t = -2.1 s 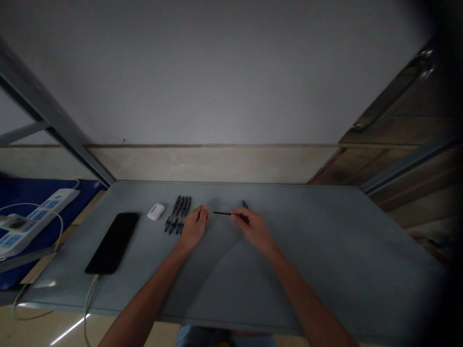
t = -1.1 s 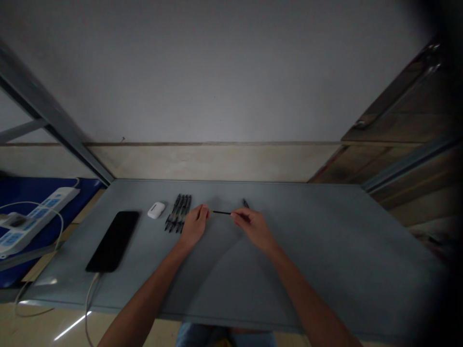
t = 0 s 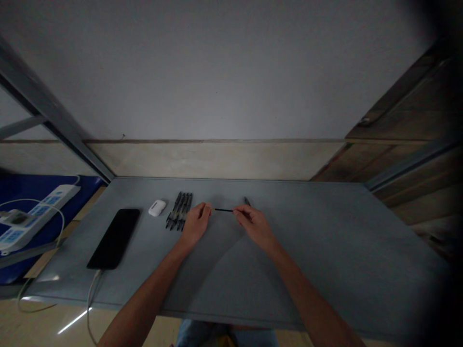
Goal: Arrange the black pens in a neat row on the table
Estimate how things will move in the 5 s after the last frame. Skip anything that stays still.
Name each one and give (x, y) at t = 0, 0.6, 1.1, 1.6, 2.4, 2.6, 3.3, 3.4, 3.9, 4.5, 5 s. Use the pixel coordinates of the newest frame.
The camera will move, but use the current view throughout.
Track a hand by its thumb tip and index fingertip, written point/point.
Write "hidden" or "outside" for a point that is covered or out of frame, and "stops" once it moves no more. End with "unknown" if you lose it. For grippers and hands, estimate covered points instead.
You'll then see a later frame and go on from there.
black retractable pen: (201, 212) (201, 213) (201, 212) (201, 213) (205, 217) (212, 221) (216, 226) (216, 226) (215, 225) (214, 224) (220, 223)
black pen grip section: (247, 201) (247, 201) (247, 201) (247, 201) (247, 201) (247, 201) (247, 201) (247, 203) (239, 208) (232, 213) (229, 217)
left hand: (210, 204)/(209, 216) (209, 204)/(208, 217) (208, 204)/(209, 216) (208, 204)/(209, 215) (212, 211)/(211, 222) (219, 215)/(217, 225) (227, 221)/(222, 229) (227, 221)/(221, 229) (226, 220)/(219, 226) (223, 218)/(216, 228) (223, 224)/(222, 224)
right hand: (235, 211)/(231, 213) (236, 211)/(234, 218) (235, 213)/(233, 215) (235, 213)/(233, 215) (237, 209)/(235, 210) (235, 211)/(233, 214) (239, 208)/(235, 215) (244, 205)/(243, 203) (239, 209)/(239, 206) (240, 207)/(236, 208) (229, 220)/(225, 217)

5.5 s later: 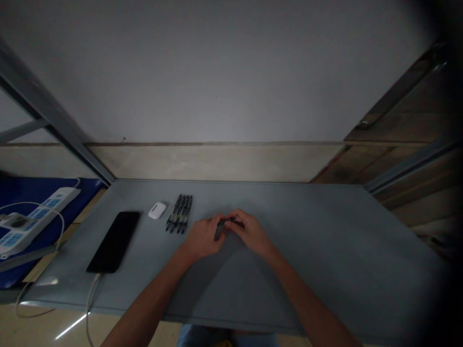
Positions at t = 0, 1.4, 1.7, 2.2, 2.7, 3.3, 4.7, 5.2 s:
black retractable pen: (224, 223) hidden (225, 225) (228, 219) (207, 213) (199, 218) (237, 223) (257, 215)
left hand: (225, 230)/(224, 221) (230, 229)/(229, 229) (229, 228)/(224, 229) (227, 223)/(227, 229) (212, 207)/(217, 216) (199, 198)/(203, 206) (233, 234)/(227, 235) (228, 224)/(224, 233)
right hand: (226, 222)/(225, 220) (229, 220)/(235, 235) (229, 220)/(236, 233) (235, 215)/(234, 233) (222, 224)/(221, 226) (219, 229)/(226, 239) (257, 200)/(249, 211) (276, 197)/(275, 211)

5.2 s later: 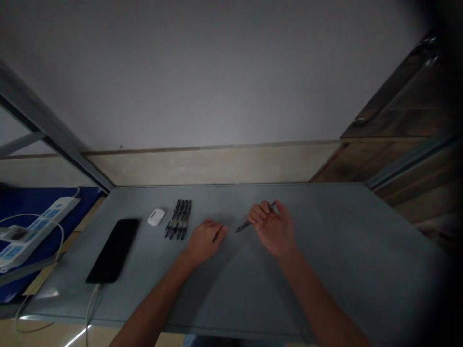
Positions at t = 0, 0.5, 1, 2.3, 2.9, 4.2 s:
black retractable pen: (255, 218) (255, 219) (255, 219) (241, 222) (216, 211) (189, 209)
left hand: (227, 228)/(223, 237) (225, 228)/(224, 233) (225, 230)/(225, 233) (232, 232)/(230, 239) (205, 208)/(208, 210) (195, 217)/(196, 208)
right hand: (273, 199)/(273, 214) (273, 200)/(272, 213) (274, 199)/(272, 213) (265, 199)/(256, 210) (233, 216)/(229, 224) (219, 231)/(225, 242)

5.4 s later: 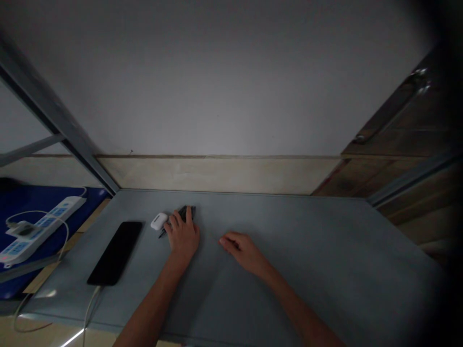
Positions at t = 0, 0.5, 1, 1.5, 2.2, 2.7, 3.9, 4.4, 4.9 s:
bunch of black pens: (179, 219) (190, 220) (221, 231) (219, 231) (220, 228) stops
left hand: (193, 223)/(188, 208) (198, 224)/(191, 211) (225, 247)/(230, 225) (229, 245)/(234, 225) (228, 237)/(232, 222) (229, 235)/(231, 219) (186, 210)/(186, 198) (130, 249)/(115, 237) (134, 244)/(117, 230)
right hand: (221, 239)/(228, 251) (223, 236)/(228, 248) (241, 220)/(237, 228) (253, 214)/(243, 214) (256, 216)/(240, 209) (252, 216)/(238, 208) (260, 218)/(244, 211) stops

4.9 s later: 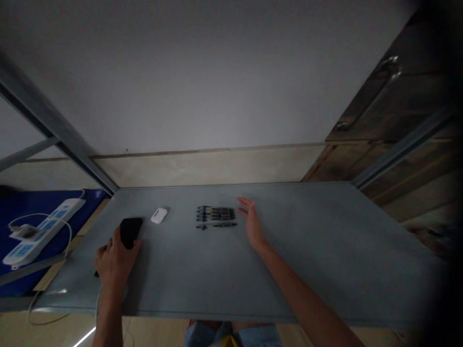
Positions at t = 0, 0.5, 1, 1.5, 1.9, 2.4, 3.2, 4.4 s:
left hand: (137, 238)/(119, 226) (135, 240)/(119, 227) (135, 241)/(119, 235) (134, 241)/(118, 231) (135, 241)/(122, 238) (132, 245)/(126, 234) (214, 230)/(213, 227) (221, 226)/(220, 223)
right hand: (254, 204)/(240, 199) (253, 203)/(239, 199) (250, 204)/(237, 200) (248, 205)/(235, 201) (246, 205)/(234, 201) (245, 205)/(233, 201) (242, 205)/(233, 201) (232, 208)/(228, 208)

